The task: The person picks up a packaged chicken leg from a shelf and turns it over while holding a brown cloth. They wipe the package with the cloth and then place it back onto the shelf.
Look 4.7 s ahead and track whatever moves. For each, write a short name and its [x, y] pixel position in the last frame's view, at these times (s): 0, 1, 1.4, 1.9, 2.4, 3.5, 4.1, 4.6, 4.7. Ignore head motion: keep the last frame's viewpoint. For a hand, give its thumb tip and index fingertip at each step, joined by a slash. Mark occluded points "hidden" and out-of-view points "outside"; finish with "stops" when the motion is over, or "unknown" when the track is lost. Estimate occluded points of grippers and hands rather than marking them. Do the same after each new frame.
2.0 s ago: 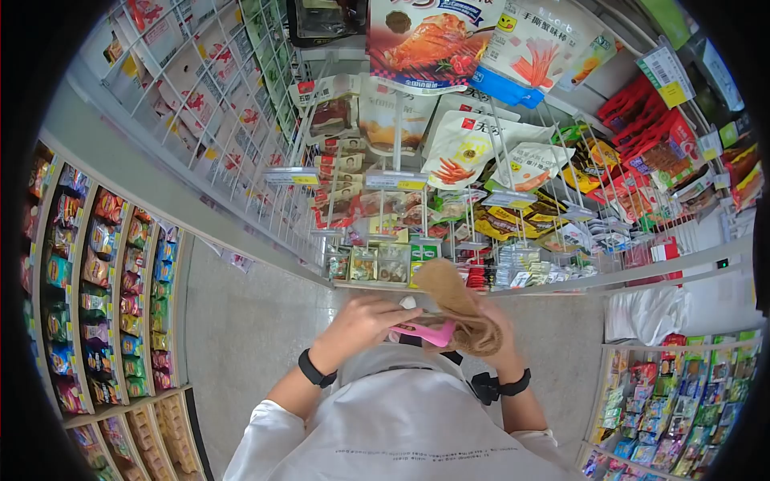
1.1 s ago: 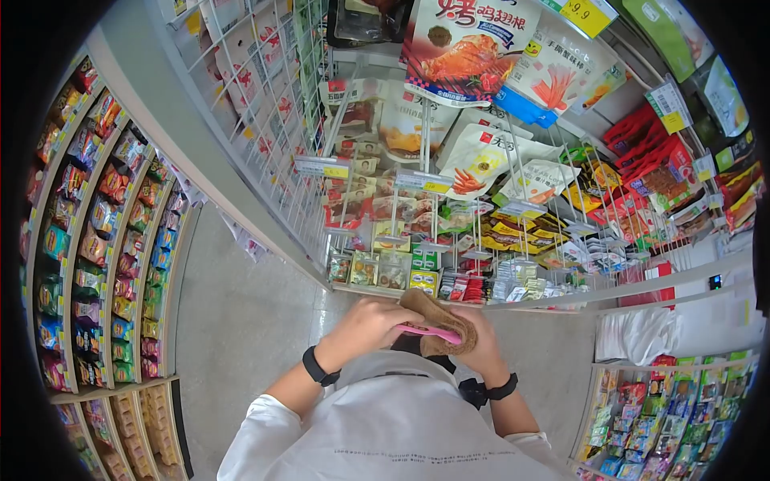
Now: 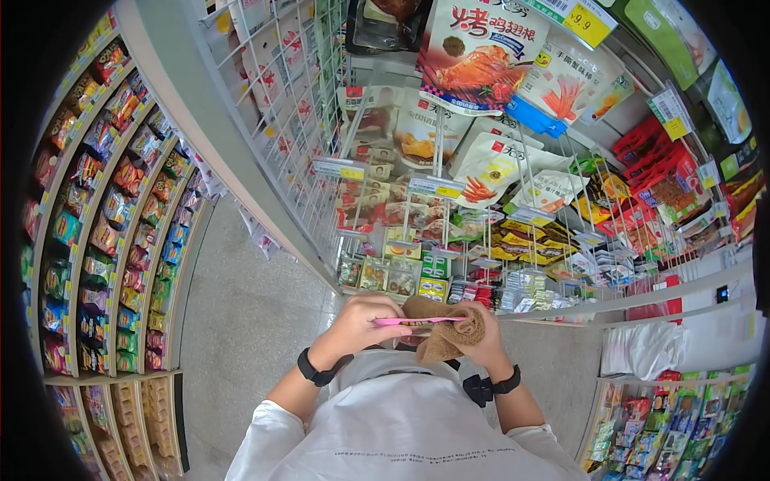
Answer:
pink packaged chicken leg: [416, 327] [432, 286] [427, 274] [423, 279] [408, 272] [423, 298] [405, 307] [397, 311] [396, 312]
brown cloth: [452, 331] [471, 301] [466, 298] [459, 296] [491, 273] [458, 306] [438, 325] stops
left hand: [407, 332]/[397, 326] [408, 329]/[409, 309] [404, 320]/[407, 303] [410, 328]/[411, 306] [398, 311]/[393, 285] [425, 334]/[419, 301] [418, 318]/[413, 284] [413, 328]/[405, 309] [411, 328]/[404, 310]
right hand: [442, 336]/[455, 309] [482, 281]/[477, 267] [483, 305]/[469, 278] [448, 305]/[454, 277] [483, 295]/[511, 268] [444, 320]/[459, 281] [438, 341]/[440, 303] [431, 342]/[432, 305] [432, 344]/[432, 307]

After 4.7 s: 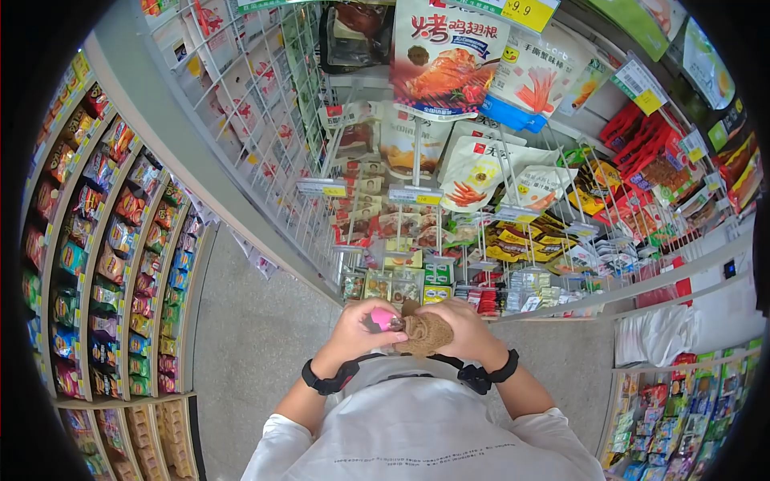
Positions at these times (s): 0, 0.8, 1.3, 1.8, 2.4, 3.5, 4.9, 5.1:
pink packaged chicken leg: [386, 321] [397, 328] [412, 312] [411, 320] [413, 307] [417, 312] [417, 323] [428, 321]
brown cloth: [425, 332] [434, 328] [467, 287] [453, 316] [463, 313] [469, 297] [460, 328] [483, 320]
left hand: [402, 335]/[394, 318] [410, 339]/[411, 320] [403, 332]/[401, 313] [409, 339]/[409, 322] [395, 330]/[390, 303] [407, 323]/[404, 311] [410, 326]/[411, 308] [417, 342]/[416, 314]
right hand: [425, 349]/[421, 313] [429, 343]/[432, 311] [480, 296]/[482, 276] [454, 316]/[454, 288] [451, 321]/[473, 279] [460, 315]/[481, 283] [454, 341]/[467, 308] [471, 333]/[490, 297]

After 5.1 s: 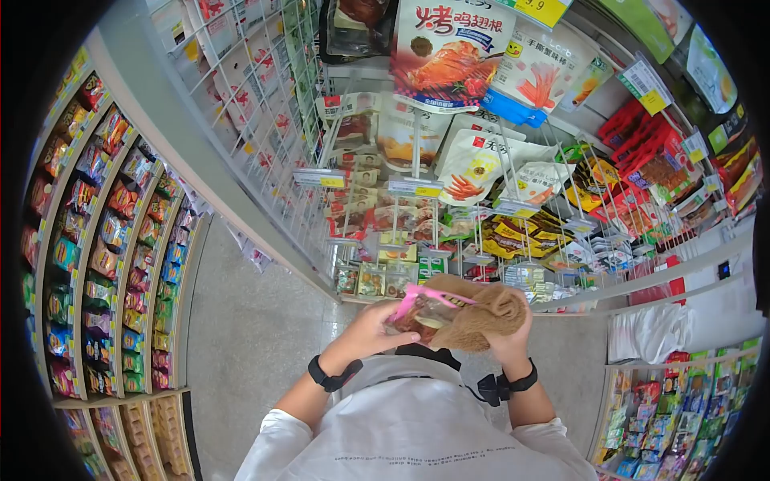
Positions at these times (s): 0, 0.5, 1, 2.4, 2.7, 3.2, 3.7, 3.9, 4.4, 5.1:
pink packaged chicken leg: [427, 315] [434, 314] [438, 309] [431, 309] [433, 308] [421, 309] [415, 317] [415, 320] [398, 289] [419, 318]
brown cloth: [482, 315] [494, 311] [497, 298] [459, 323] [460, 324] [450, 323] [447, 327] [447, 330] [478, 296] [462, 319]
left hand: [415, 337]/[414, 309] [412, 346]/[408, 317] [414, 344]/[411, 318] [426, 343]/[425, 312] [430, 338]/[423, 300] [420, 337]/[412, 311] [418, 341]/[414, 314] [417, 343]/[413, 315] [394, 310]/[383, 287] [414, 337]/[412, 310]
right hand: [471, 328]/[490, 291] [494, 311]/[504, 279] [514, 289]/[500, 276] [451, 334]/[457, 308] [453, 333]/[458, 308] [443, 334]/[448, 302] [441, 340]/[445, 305] [445, 340]/[446, 307] [479, 313]/[493, 281] [469, 328]/[468, 294]

